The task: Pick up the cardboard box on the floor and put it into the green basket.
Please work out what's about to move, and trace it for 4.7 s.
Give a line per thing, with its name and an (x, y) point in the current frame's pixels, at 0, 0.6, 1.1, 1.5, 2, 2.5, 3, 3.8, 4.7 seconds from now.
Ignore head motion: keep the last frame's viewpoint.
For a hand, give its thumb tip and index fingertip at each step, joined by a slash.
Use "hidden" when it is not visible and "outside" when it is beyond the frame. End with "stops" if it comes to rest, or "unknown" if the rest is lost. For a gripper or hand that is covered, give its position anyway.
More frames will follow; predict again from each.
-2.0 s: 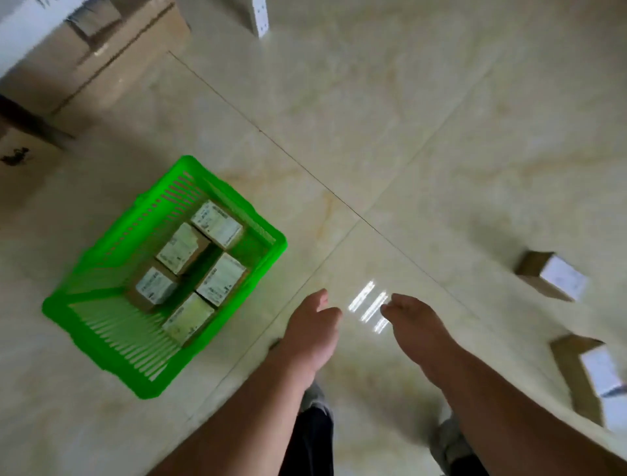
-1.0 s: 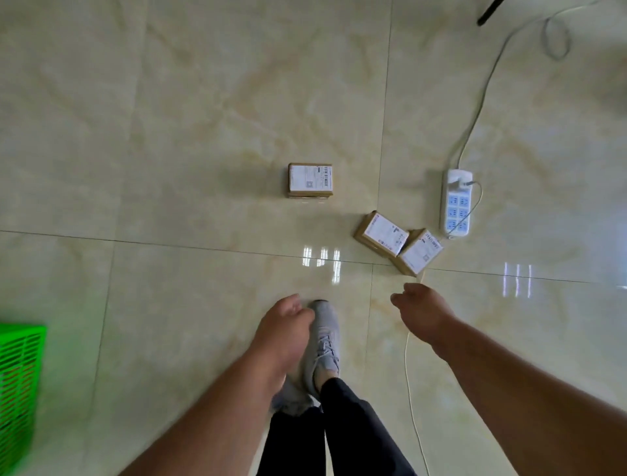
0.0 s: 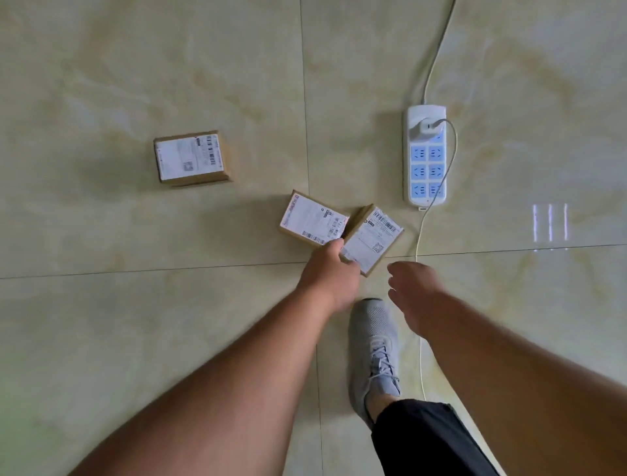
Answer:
small cardboard box with white shipping label: (371, 238) (382, 250) (270, 288) outside outside outside outside outside outside
left hand: (351, 263)/(355, 250) (366, 259)/(369, 253) (236, 321)/(253, 290) outside outside outside outside outside outside
right hand: (389, 272)/(392, 271) (393, 268)/(382, 269) (292, 308)/(273, 295) outside outside outside outside outside outside

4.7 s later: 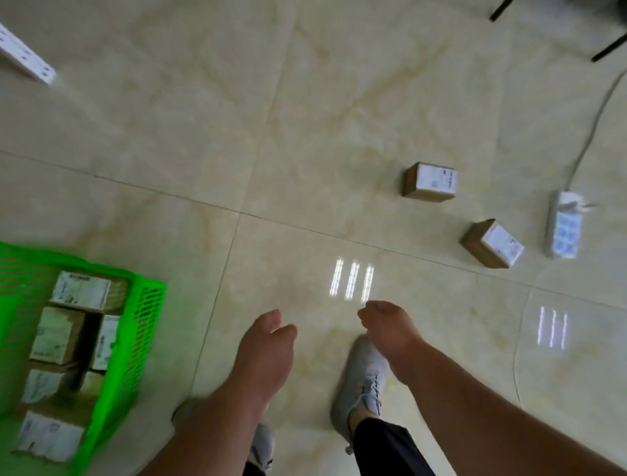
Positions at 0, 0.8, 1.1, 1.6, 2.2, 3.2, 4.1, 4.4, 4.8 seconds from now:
small cardboard box with red-marked white label: (494, 243) (494, 243) (494, 243) (494, 243) (500, 250) (298, 267) (11, 392) (42, 372) (72, 368)
left hand: (290, 325)/(280, 307) (449, 293)/(430, 279) (479, 262)/(455, 246) (522, 225)/(503, 215) (505, 242)/(498, 236) (297, 294)/(297, 271) outside (26, 399)/(24, 386) (65, 392)/(66, 382)
right hand: (361, 320)/(368, 322) (530, 330)/(546, 334) (538, 302)/(541, 312) (524, 265)/(528, 261) (500, 259)/(495, 253) (327, 274)/(305, 272) outside (28, 373)/(36, 370) (73, 361)/(79, 364)

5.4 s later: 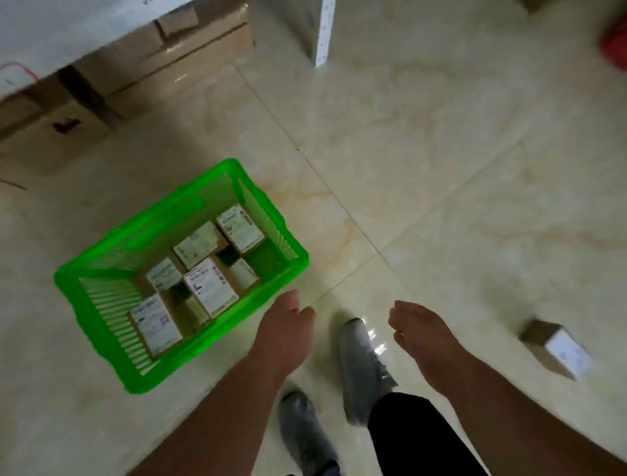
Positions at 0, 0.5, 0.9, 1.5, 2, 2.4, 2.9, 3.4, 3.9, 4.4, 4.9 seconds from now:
small cardboard box with white QR-code label: (556, 349) (556, 349) (556, 349) (560, 351) (570, 337) (504, 308) (372, 301) (253, 281) (244, 243) (241, 234) (253, 253)
left hand: (308, 306)/(298, 286) (462, 351)/(444, 326) (584, 365)/(557, 342) (570, 338)/(567, 323) (577, 339)/(575, 333) (512, 319)/(513, 311) (371, 322)/(374, 306) (245, 308)/(245, 288) (238, 257)/(239, 242) (237, 250)/(229, 237) (218, 299)/(205, 290)
right hand: (390, 319)/(389, 309) (542, 386)/(534, 379) (619, 400)/(621, 399) (561, 364)/(563, 360) (585, 358)/(578, 344) (532, 328)/(513, 313) (398, 311)/(378, 307) (263, 283)/(255, 280) (245, 240)/(249, 242) (246, 238)/(247, 232) (233, 265)/(235, 260)

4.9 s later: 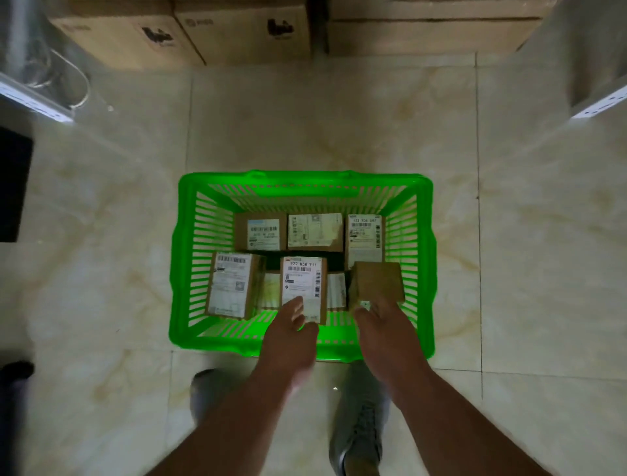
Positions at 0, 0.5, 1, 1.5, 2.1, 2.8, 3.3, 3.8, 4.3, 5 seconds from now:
small cardboard box with white shipping label: (233, 285) (233, 282) (238, 280) (232, 241) (240, 235) (246, 232) stops
small cardboard box with red-marked white label: (303, 289) (303, 289) (303, 289) (303, 289) (303, 289) (301, 287) (311, 273) (305, 229) (313, 226) (313, 226)
small cardboard box with white QR-code label: (376, 286) (376, 286) (376, 286) (376, 286) (376, 286) (376, 286) (376, 286) (376, 286) (368, 295) (378, 271)
left hand: (312, 325)/(303, 298) (221, 306)/(226, 285) (223, 304)/(231, 282) (210, 271)/(220, 247) (243, 260)/(245, 244) (279, 292)/(272, 273) (300, 287)/(308, 271) (317, 260)/(318, 237) (347, 305)/(345, 294) (356, 278)/(363, 255)
right hand: (358, 308)/(358, 297) (268, 307)/(278, 296) (239, 300)/(240, 300) (247, 249)/(246, 235) (247, 218)/(247, 199) (324, 292)/(324, 292) (324, 280)/(325, 266) (313, 216)/(310, 206) (381, 325)/(384, 323) (392, 282)/(383, 273)

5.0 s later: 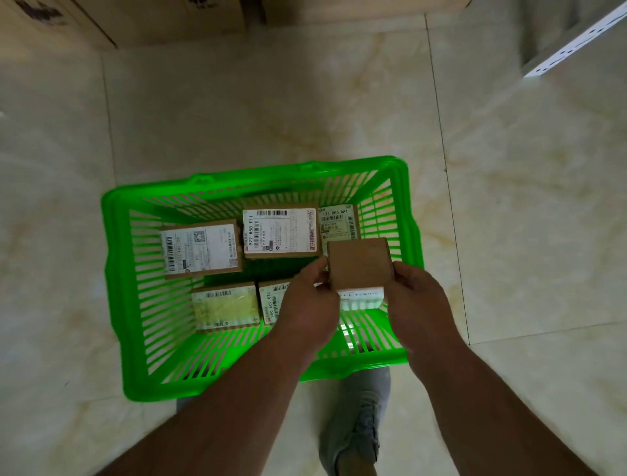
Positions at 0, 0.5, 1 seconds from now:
small cardboard box with white QR-code label: (361, 272) (360, 255) (348, 241)
left hand: (338, 285)/(341, 257) (332, 275)/(353, 243) (339, 262)/(339, 220)
right hand: (378, 284)/(368, 274) (369, 272)/(375, 252) (358, 233)/(350, 220)

